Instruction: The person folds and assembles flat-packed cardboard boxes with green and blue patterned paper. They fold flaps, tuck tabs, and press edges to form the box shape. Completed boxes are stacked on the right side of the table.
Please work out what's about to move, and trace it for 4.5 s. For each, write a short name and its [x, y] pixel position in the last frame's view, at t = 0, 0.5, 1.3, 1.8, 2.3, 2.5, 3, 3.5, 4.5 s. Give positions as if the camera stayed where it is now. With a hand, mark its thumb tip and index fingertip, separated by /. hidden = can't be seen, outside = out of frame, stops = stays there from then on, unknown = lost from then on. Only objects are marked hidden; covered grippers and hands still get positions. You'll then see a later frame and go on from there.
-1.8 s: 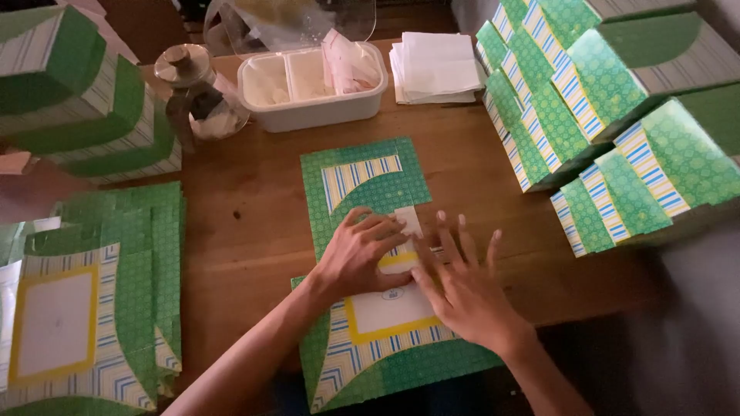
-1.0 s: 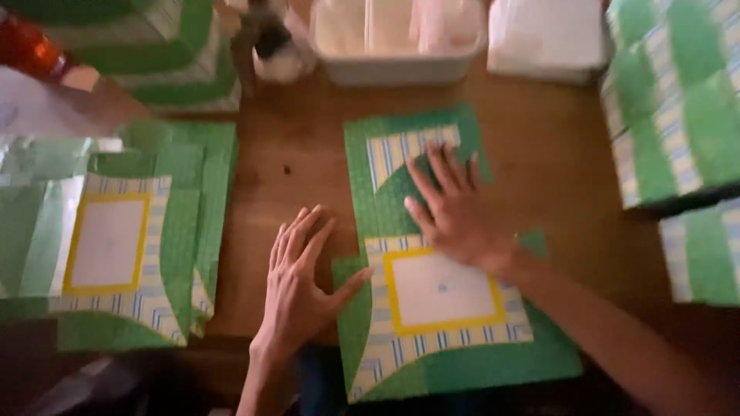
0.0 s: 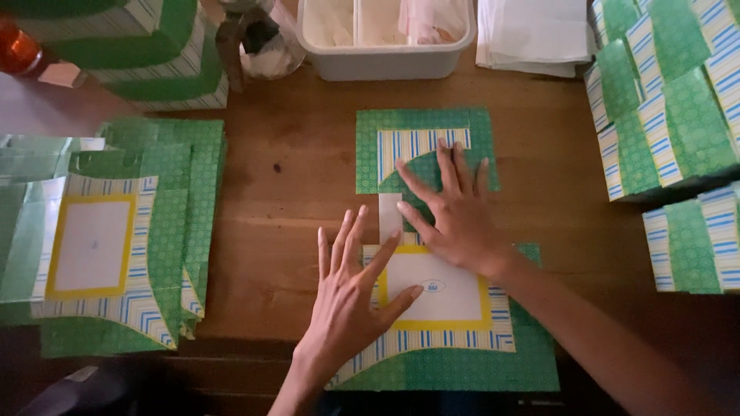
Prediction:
left hand: [419, 289]/[401, 233] [405, 259]/[388, 219] [415, 270]/[389, 219] [410, 293]/[388, 246] [397, 236]/[384, 201] [403, 229]/[387, 195] [403, 290]/[389, 237] [402, 255]/[388, 208] [405, 230]/[379, 196]
right hand: [401, 208]/[397, 163] [398, 208]/[390, 176] [400, 208]/[392, 169] [400, 208]/[393, 169] [400, 205]/[393, 177] [399, 206]/[391, 175] [401, 208]/[394, 169] [401, 208]/[392, 169] [414, 205]/[409, 160]

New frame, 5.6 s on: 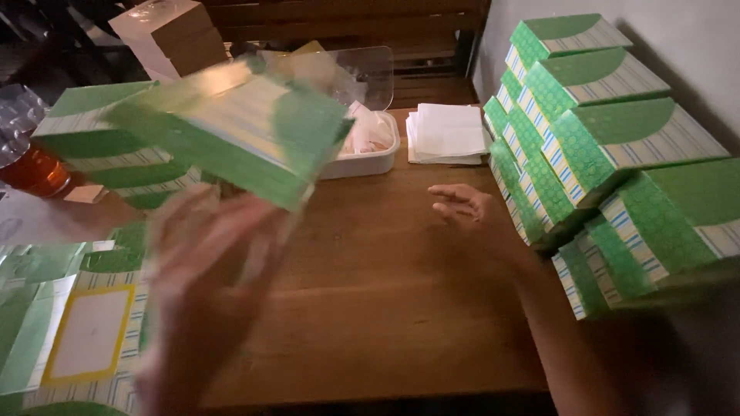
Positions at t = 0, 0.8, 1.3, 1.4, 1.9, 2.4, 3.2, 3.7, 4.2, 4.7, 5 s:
green patterned cardboard box blank with white inside: [237, 125] [362, 270] [359, 269] [367, 276] [378, 278] [383, 283] [372, 241] [370, 249] stops
left hand: [279, 229]/[271, 214] [401, 318]/[394, 271] [399, 297]/[396, 270] [406, 305]/[403, 271] [412, 321]/[414, 284] [355, 236]/[340, 192] [303, 169]/[299, 147] [407, 325]/[403, 259] [406, 324]/[425, 274] [405, 326]/[411, 291] [416, 326]/[412, 291]
right hand: [437, 209]/[431, 191] [442, 216]/[448, 201] [466, 299]/[476, 259] [467, 315]/[477, 278] [448, 364]/[469, 328] [447, 377]/[462, 329] [423, 328]/[447, 285] [429, 311]/[446, 285] [420, 309]/[414, 295] [425, 316]/[425, 294] [443, 320]/[437, 289]

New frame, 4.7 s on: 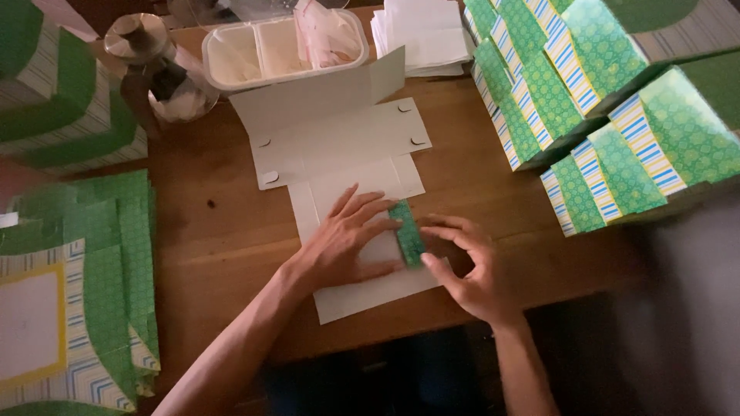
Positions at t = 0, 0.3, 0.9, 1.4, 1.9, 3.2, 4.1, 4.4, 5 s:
green patterned cardboard box blank with white inside: [350, 188] [351, 188] [351, 187] [351, 189] [352, 190] [357, 220] [364, 263] stops
left hand: [397, 266]/[400, 228] [408, 264]/[401, 229] [407, 263]/[399, 230] [405, 261]/[400, 230] [405, 264]/[396, 206] [433, 261]/[392, 195] [412, 263]/[388, 191] [412, 265]/[390, 191] [401, 232]/[380, 182]
right hand: [421, 256]/[419, 232] [439, 257]/[431, 224] [413, 241]/[425, 196] [407, 215]/[422, 175] [410, 216]/[419, 173] [438, 242]/[433, 213] [446, 229]/[446, 205] [444, 223]/[449, 196] [434, 270]/[434, 247]

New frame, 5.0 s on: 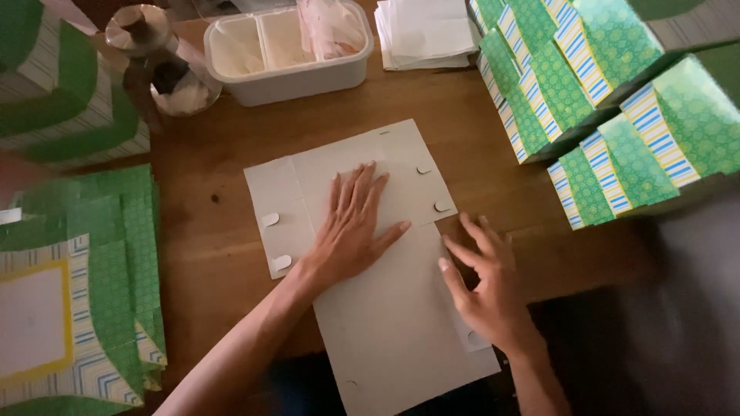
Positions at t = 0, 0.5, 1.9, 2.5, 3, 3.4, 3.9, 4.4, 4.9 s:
left hand: [406, 225]/[385, 175] [414, 246]/[388, 176] [406, 261]/[390, 181] [430, 249]/[386, 171] [420, 247]/[416, 170] [403, 235]/[393, 205] [391, 221]/[380, 176] [391, 226]/[382, 173] [390, 230]/[373, 168]
right hand: [440, 264]/[439, 241] [426, 272]/[418, 258] [423, 276]/[457, 215] [441, 223]/[453, 202] [426, 220]/[416, 197] [405, 255]/[384, 224] [406, 277]/[402, 230] [396, 253]/[392, 209] [362, 196]/[381, 159]

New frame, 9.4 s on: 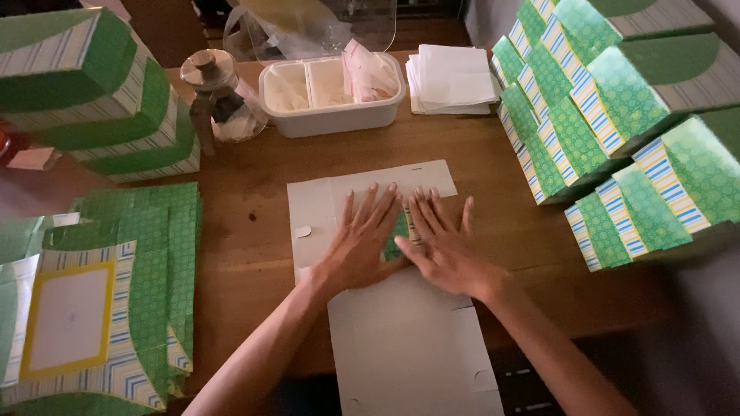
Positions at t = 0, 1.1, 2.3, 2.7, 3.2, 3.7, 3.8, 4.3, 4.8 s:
green patterned cardboard box blank with white inside: [386, 289] [388, 291] [393, 284] [398, 282] [398, 281] [402, 278] [401, 276] [411, 271] [413, 272]
left hand: [411, 259]/[401, 199] [409, 265]/[394, 186] [328, 194]/[312, 176] [344, 202]/[313, 182] [323, 177]/[315, 160] [317, 213]/[319, 210] [327, 216]/[332, 212] [364, 240]/[371, 218] [379, 273]/[376, 234]
right hand: [398, 239]/[409, 202] [391, 227]/[404, 191] [348, 216]/[350, 181] [348, 220]/[350, 183] [356, 206]/[362, 155] [375, 191]/[375, 153] [376, 192]/[375, 166] [381, 168]/[370, 168] [363, 203]/[357, 174]

